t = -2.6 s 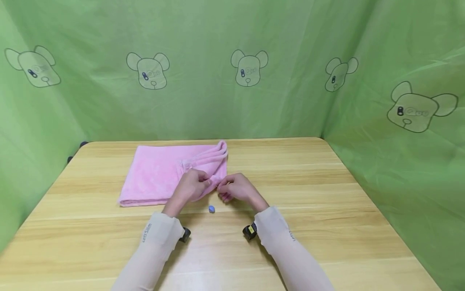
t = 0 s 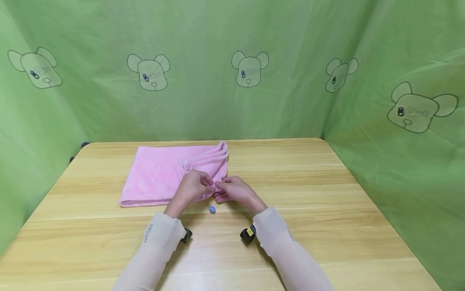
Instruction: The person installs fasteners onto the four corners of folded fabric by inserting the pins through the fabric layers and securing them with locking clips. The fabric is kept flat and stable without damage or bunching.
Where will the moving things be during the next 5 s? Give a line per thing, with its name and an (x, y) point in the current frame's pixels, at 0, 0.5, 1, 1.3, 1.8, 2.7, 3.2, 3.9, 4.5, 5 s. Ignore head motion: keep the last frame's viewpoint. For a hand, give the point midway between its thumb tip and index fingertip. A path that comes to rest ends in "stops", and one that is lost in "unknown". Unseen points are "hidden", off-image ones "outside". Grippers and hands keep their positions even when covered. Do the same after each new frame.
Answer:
small blue fastener cap: (212, 209) (212, 209) (212, 209) (213, 210) (211, 199) (208, 181) (212, 183) (212, 184) stops
left hand: (225, 188) (225, 189) (224, 193) (225, 205) (225, 209) (222, 181) (225, 184) (226, 183) stops

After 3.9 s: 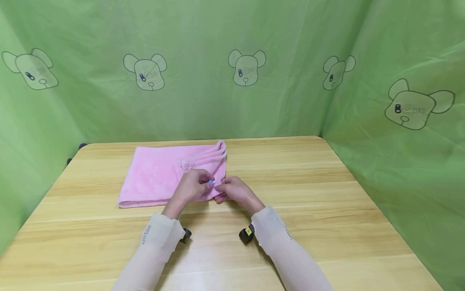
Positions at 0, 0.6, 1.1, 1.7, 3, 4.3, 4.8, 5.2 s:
small blue fastener cap: (211, 184) (213, 183) (214, 184) (213, 185) (214, 186) (219, 191) stops
left hand: (224, 183) (225, 181) (227, 183) (227, 184) (227, 188) (200, 170) (200, 174) (216, 177)
right hand: (227, 189) (227, 188) (226, 185) (224, 183) (228, 184) (236, 180) stops

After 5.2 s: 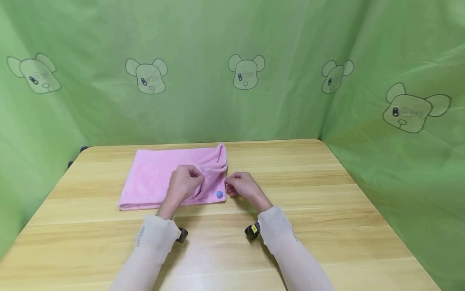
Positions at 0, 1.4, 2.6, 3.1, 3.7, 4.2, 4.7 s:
small blue fastener cap: (219, 194) (222, 190) (220, 188) (217, 188) (217, 186) (216, 184) (221, 188)
left hand: (216, 179) (222, 180) (227, 182) (226, 177) (224, 177) (227, 176) (230, 182)

